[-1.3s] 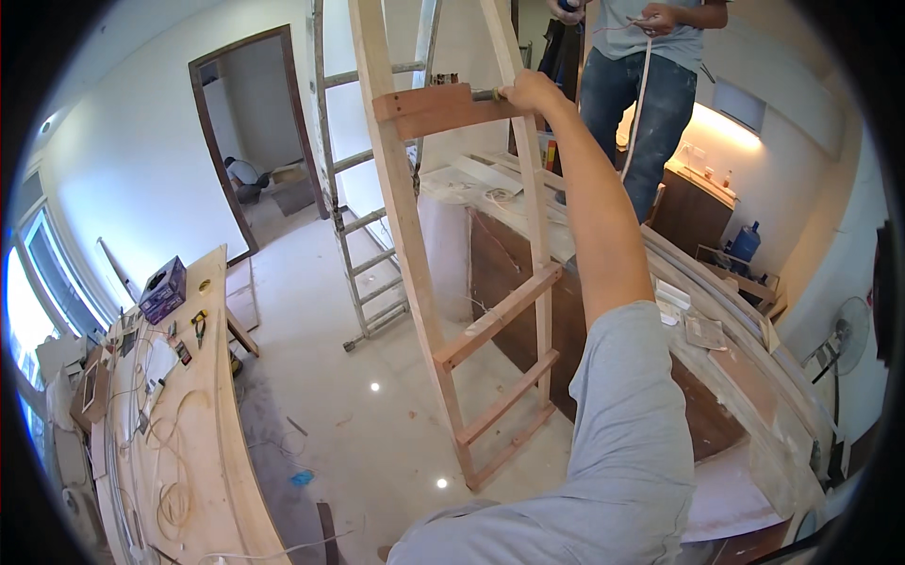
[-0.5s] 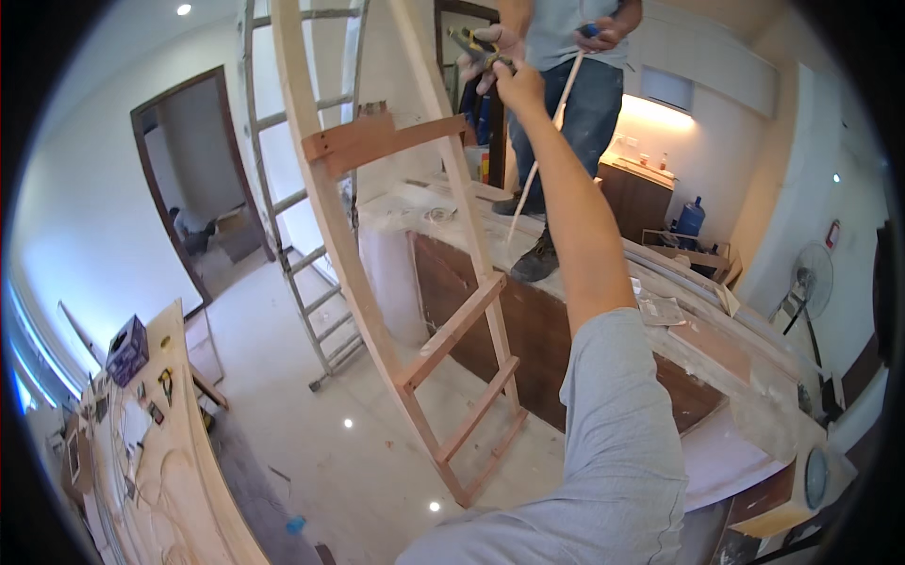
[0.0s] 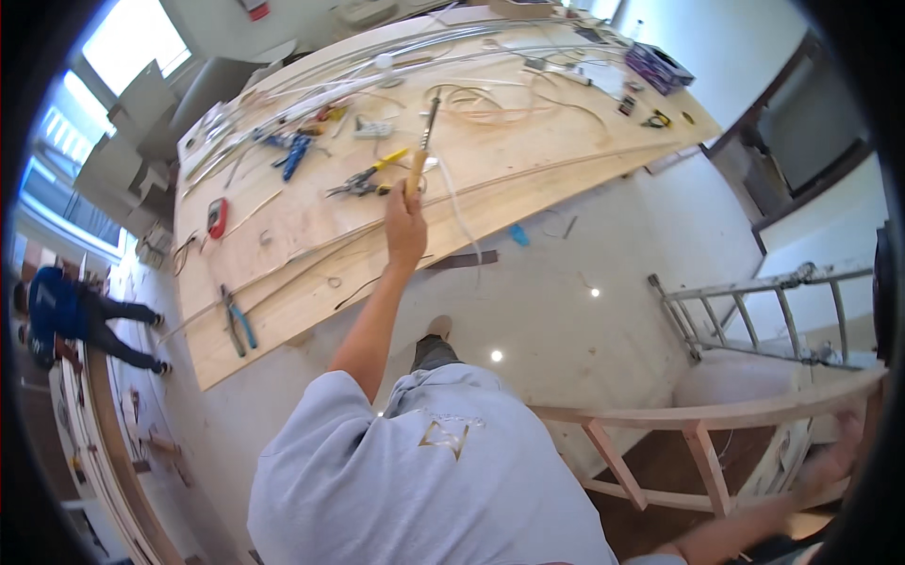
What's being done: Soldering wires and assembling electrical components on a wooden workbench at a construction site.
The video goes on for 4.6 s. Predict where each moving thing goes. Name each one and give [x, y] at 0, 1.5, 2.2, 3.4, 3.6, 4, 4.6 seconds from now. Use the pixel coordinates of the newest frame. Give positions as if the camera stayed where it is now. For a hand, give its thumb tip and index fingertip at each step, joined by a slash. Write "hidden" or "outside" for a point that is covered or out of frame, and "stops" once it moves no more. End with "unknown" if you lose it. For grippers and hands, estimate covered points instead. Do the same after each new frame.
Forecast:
wooden-handled soldering iron: [423, 148] [195, 222] [237, 230] [277, 232] [286, 232] [316, 208] [314, 208]
small flat silver metal piece: hidden hidden hidden [434, 123] [440, 123] [368, 144] [328, 151]
long aluminium channel with LED strip: [297, 261] [260, 246] [306, 206] stops
left hand: [414, 188]/[407, 177] [210, 236]/[212, 233] [244, 242]/[253, 240] [276, 244]/[285, 249] [284, 244]/[292, 249] [304, 222]/[308, 231] [302, 223]/[301, 226]
right hand: [808, 375]/[812, 349] [297, 258]/[300, 258] [191, 221]/[199, 218] [438, 120]/[439, 120] [440, 120]/[442, 118] [371, 147]/[373, 141] [338, 154]/[334, 146]

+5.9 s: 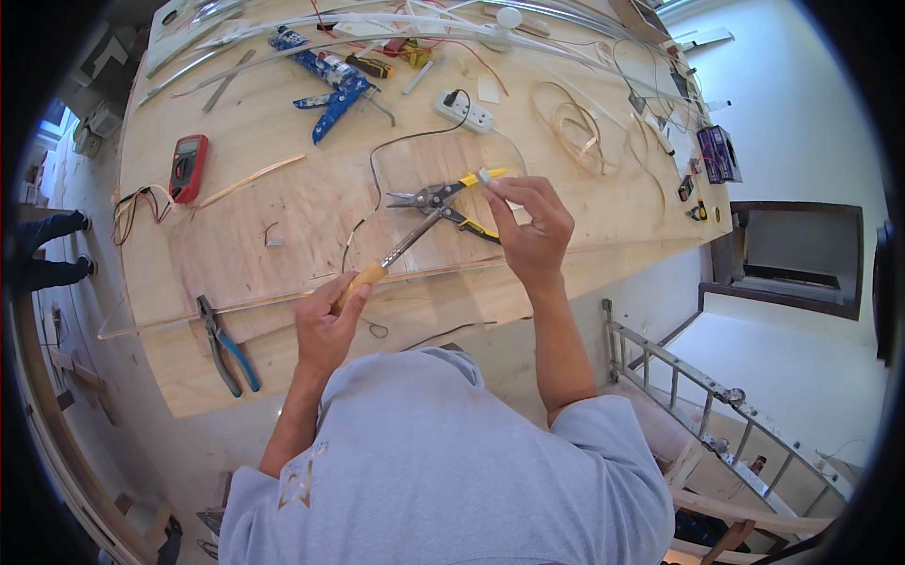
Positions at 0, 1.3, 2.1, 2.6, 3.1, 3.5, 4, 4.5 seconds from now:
wooden-handled soldering iron: [387, 263] [389, 250] [387, 253] [384, 253] [207, 234] [354, 226] [409, 184] [338, 191]
small flat silver metal piece: [484, 175] [471, 181] [478, 179] [453, 199] [437, 155] [384, 143] stops
long aluminium channel with LED strip: [396, 277] [396, 277] [396, 277] [396, 277] [396, 277] [396, 277] [396, 277] [337, 292]
left hand: [365, 284]/[356, 273] [365, 282]/[355, 268] [361, 282]/[349, 259] [351, 282]/[342, 260] [229, 241]/[236, 229] [376, 232]/[384, 225] [374, 294]/[371, 288] [358, 279]/[361, 287]
right hand: [486, 193]/[492, 185] [478, 198]/[483, 192] [488, 195]/[494, 190] [476, 205]/[478, 202] [436, 156]/[436, 150] [400, 248]/[386, 221] [470, 180]/[444, 182] [382, 167]/[365, 183]

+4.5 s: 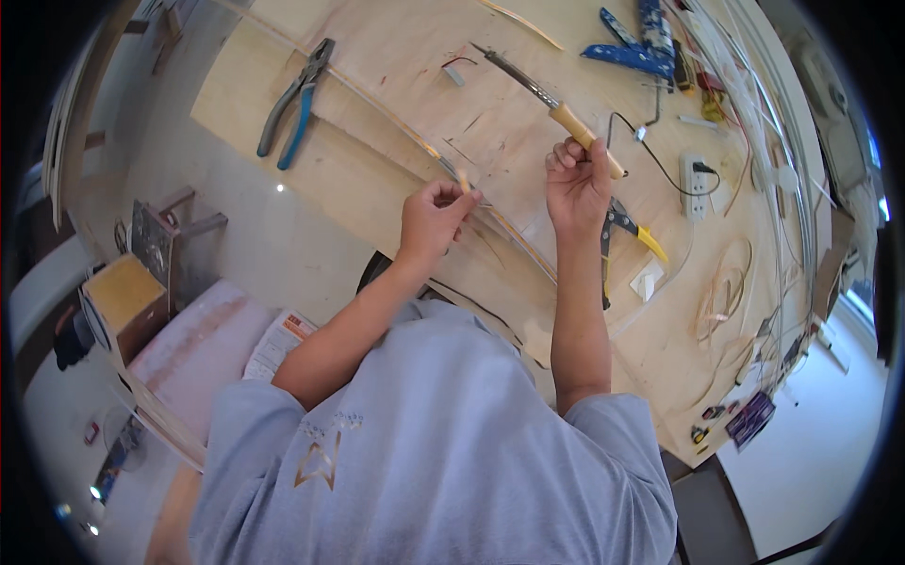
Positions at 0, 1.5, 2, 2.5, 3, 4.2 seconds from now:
wooden-handled soldering iron: [556, 109] [565, 99] [656, 111] [600, 124] [596, 129] [585, 140]
blue-handled pliers: [298, 99] [307, 91] [309, 122] [373, 207] stops
left hand: [478, 188]/[470, 195] [334, 124]/[308, 117] [310, 154]/[298, 166] [357, 239]/[342, 249] [366, 233]/[347, 246] [361, 232]/[361, 233]
right hand: [609, 142]/[584, 134] [609, 93]/[590, 96] [688, 118]/[666, 111] [652, 120]/[629, 127] [647, 121]/[622, 127] [638, 123]/[612, 125]

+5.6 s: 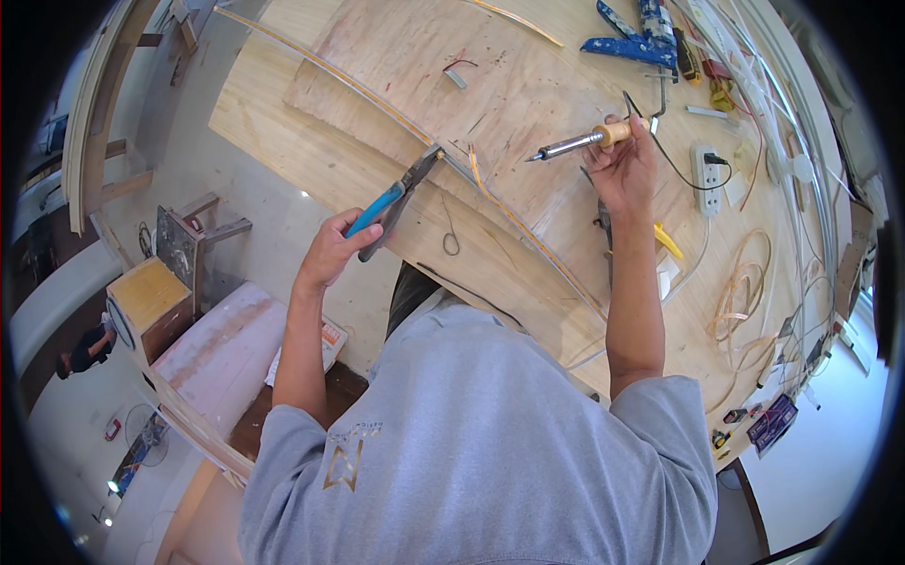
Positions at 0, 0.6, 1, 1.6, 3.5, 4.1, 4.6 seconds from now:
wooden-handled soldering iron: [588, 138] [574, 133] [575, 126] [580, 128] [516, 159] [521, 159] [574, 97]
blue-handled pliers: [394, 198] [397, 190] [403, 190] [404, 189] [401, 173] [399, 166] [394, 163]
left hand: [379, 222]/[381, 222] [384, 220]/[375, 215] [388, 221]/[376, 214] [391, 221]/[380, 215] [391, 193]/[371, 197] [393, 185]/[376, 178] [409, 175]/[394, 160]
right hand: [638, 116]/[613, 123] [623, 111]/[605, 120] [622, 106]/[600, 114] [624, 107]/[600, 115] [568, 130]/[541, 138] [569, 130]/[540, 137] [627, 94]/[594, 91]

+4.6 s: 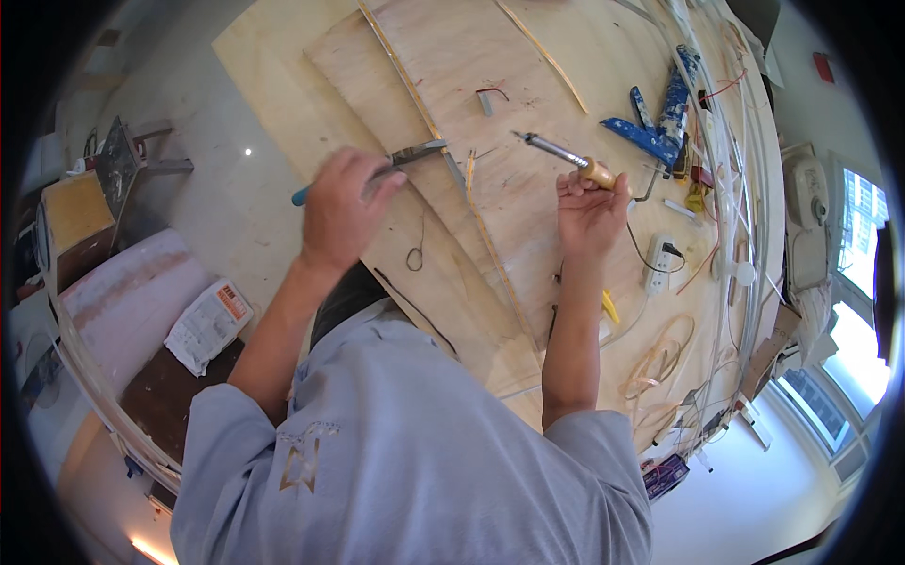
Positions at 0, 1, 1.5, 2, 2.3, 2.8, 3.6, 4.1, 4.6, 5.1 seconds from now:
left hand: [402, 178]/[392, 158] [375, 184]/[369, 168] [373, 184]/[364, 171] [365, 179]/[358, 165] [366, 181]/[357, 167] [365, 181]/[357, 165] [363, 183]/[354, 174] [377, 181]/[362, 168] [367, 187]/[350, 170] [363, 186]/[351, 177]

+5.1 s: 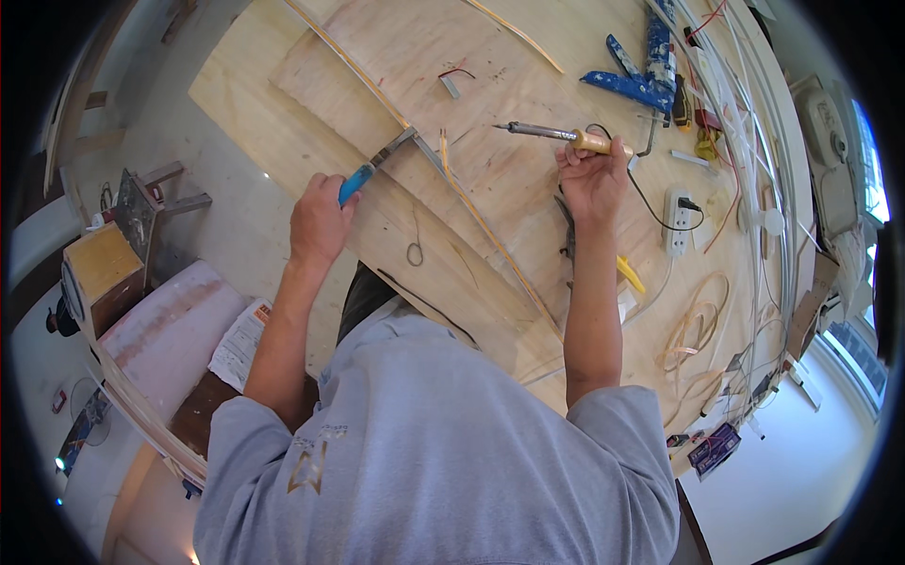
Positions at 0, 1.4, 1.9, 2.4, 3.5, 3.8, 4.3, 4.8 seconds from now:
wooden-handled soldering iron: [570, 137] [573, 162] [531, 105] [522, 96] [525, 107] [510, 110] [543, 108] [600, 127]
long aluminium channel with LED strip: [440, 164] [454, 183] [434, 158] [434, 157] [435, 158] [435, 156] [438, 160] [445, 167]
left hand: [357, 190]/[345, 184] [446, 176]/[436, 179] [439, 159]/[445, 166] [443, 161]/[447, 171] [443, 162]/[447, 166] [441, 159]/[445, 162] [444, 167]/[446, 167] [450, 177]/[449, 171]
right hand: [621, 136]/[595, 130] [625, 163]/[602, 155] [589, 80]/[557, 89] [573, 62]/[542, 77] [579, 113]/[546, 108] [564, 121]/[528, 112] [598, 124]/[564, 113] [648, 162]/[617, 140]

